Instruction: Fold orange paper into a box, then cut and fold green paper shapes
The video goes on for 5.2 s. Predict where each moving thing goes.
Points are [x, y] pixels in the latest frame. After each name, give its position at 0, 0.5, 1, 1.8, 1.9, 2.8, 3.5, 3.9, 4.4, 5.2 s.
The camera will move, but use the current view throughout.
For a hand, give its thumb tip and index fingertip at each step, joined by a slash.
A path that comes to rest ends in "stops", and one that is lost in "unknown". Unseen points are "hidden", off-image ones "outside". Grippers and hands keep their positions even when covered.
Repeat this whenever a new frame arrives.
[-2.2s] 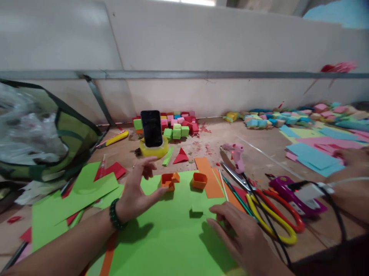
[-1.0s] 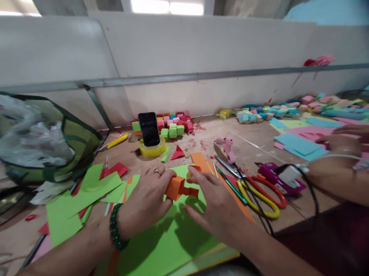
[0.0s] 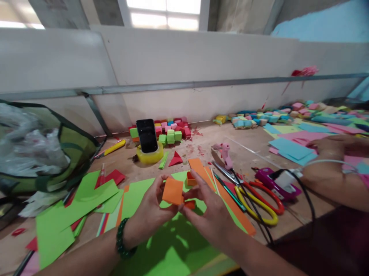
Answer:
orange paper box with flap: [173, 191] [154, 170] [154, 171] [160, 177] [160, 177] hidden [168, 186] [169, 187] [169, 188] [158, 178]
small open orange paper box: [191, 179] [193, 178] [172, 195] [172, 191] [172, 191] [172, 191] [172, 191] hidden hidden [177, 183]
thin wooden stick: [214, 179] [214, 179] [214, 179] [220, 199] [220, 199] [207, 158] [195, 173] [194, 171] [196, 172] [199, 182]
left hand: [186, 203]/[175, 182] [167, 177]/[158, 166] [166, 179]/[158, 168] [169, 185]/[163, 173] [169, 186]/[163, 174] unknown
right hand: [184, 207]/[191, 171] [202, 177]/[197, 175] [183, 200]/[176, 195] [228, 200]/[215, 204] [223, 201]/[217, 199] [194, 177]/[195, 176] [183, 188]/[181, 191] [185, 187]/[183, 189] [185, 187]/[184, 189] [184, 200]/[187, 175]

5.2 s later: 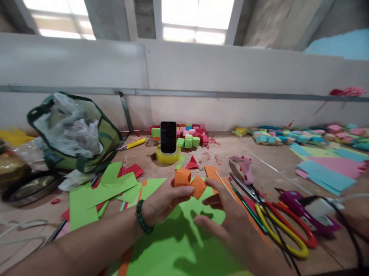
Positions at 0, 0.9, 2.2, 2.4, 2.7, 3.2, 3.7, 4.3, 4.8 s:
orange paper box with flap: [182, 179] [185, 196] [187, 199] [187, 200] [188, 200] [187, 201] [187, 202] [186, 200] [188, 198]
small open orange paper box: [198, 187] [197, 197] [196, 206] [197, 206] [197, 207] [196, 208] [196, 210] [195, 204] [194, 200]
left hand: [197, 190]/[197, 181] [186, 175]/[194, 185] [186, 177]/[193, 187] [185, 178]/[192, 188] [185, 178]/[193, 188] [186, 177]/[192, 190] [184, 176]/[192, 189] [188, 176]/[192, 190] [190, 178]/[191, 189]
right hand: [204, 206]/[210, 181] [197, 208]/[201, 189] [198, 215]/[197, 198] [200, 216]/[199, 200] [200, 217]/[198, 200] [199, 218]/[196, 201] [199, 220]/[196, 201] [197, 215]/[194, 192] [195, 214]/[197, 185]

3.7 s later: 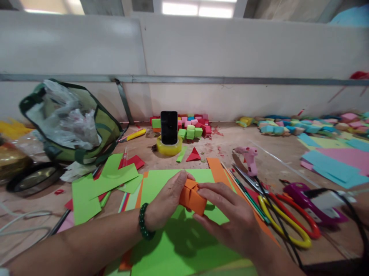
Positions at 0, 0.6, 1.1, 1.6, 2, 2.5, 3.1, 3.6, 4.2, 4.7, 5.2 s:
orange paper box with flap: [189, 195] [187, 193] [190, 191] [193, 185] [200, 180] [194, 185] [194, 187] [177, 178] [180, 180] [181, 170] [186, 173]
small open orange paper box: [198, 202] [197, 197] [196, 193] [203, 187] hidden hidden hidden hidden hidden hidden hidden
left hand: [186, 168]/[194, 181] [190, 168]/[194, 182] [192, 171]/[193, 181] [203, 197]/[199, 175] [202, 207]/[198, 162] [202, 192]/[201, 179] [201, 199]/[201, 185] [176, 186]/[187, 177] [177, 201]/[190, 164] [186, 182]/[189, 164] [190, 185]/[191, 171]
right hand: [201, 213]/[198, 195] [200, 208]/[196, 185] [197, 207]/[200, 178] [204, 200]/[205, 176] [208, 189]/[203, 182] [197, 204]/[205, 184] [199, 201]/[202, 187] [218, 192]/[217, 186] [212, 206]/[208, 197] [259, 174]/[257, 176] [249, 155]/[251, 158]

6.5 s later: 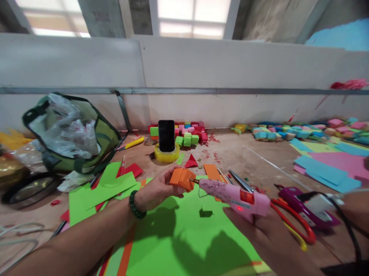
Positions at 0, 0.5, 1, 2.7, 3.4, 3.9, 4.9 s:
orange paper box with flap: [182, 179] [182, 179] [182, 181] [178, 182] [181, 186] [186, 198] [186, 199]
pink hot glue gun: [238, 197] [239, 200] [243, 195] [248, 169] stops
small folded green paper piece: [206, 210] [206, 210] [206, 210] [206, 210] [206, 210] [200, 209] [197, 208]
left hand: [185, 193]/[185, 174] [186, 193]/[186, 175] [185, 196]/[186, 174] [181, 193]/[184, 176] [182, 199]/[187, 182] [187, 215]/[193, 197] [190, 216]/[194, 198]
right hand: [225, 207]/[218, 199] [224, 210]/[219, 209] [229, 209]/[229, 217] [248, 176]/[251, 180] [217, 207]/[207, 205] [206, 204]/[203, 205] [204, 203]/[208, 196]

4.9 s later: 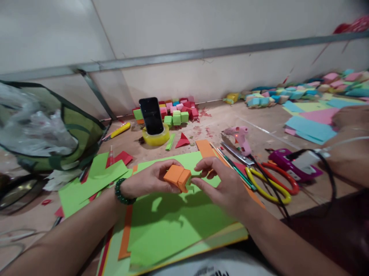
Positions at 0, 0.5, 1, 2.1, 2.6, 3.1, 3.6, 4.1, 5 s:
left hand: [181, 192]/[184, 175] [181, 194]/[185, 176] [181, 197]/[185, 178] [180, 196]/[185, 179] [181, 195]/[185, 179] [180, 197]/[185, 180] [180, 198]/[184, 180] [180, 198]/[185, 180] [183, 181]/[182, 146]
right hand: [194, 178]/[198, 171] [191, 182]/[194, 159] [190, 185]/[193, 159] [196, 182]/[196, 158] [195, 181]/[193, 170] [190, 187]/[193, 165] [194, 184]/[196, 171] [191, 187]/[195, 162] [190, 177]/[193, 158]

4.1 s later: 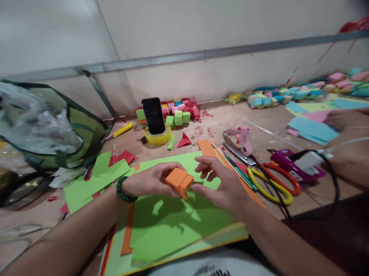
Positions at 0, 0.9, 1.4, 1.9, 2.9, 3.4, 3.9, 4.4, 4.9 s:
orange paper box with flap: [179, 181] [180, 171] [176, 172] [199, 106] [196, 113] stops
left hand: [182, 197]/[186, 179] [184, 179]/[184, 146] [183, 181]/[179, 138] [162, 150]/[159, 138] [167, 156]/[172, 150] [167, 156]/[172, 152] [167, 156]/[171, 151] [167, 155]/[171, 150] [171, 167]/[181, 160]
right hand: [192, 186]/[196, 161] [192, 176]/[195, 157] [188, 178]/[179, 154] [199, 105]/[199, 104] unknown

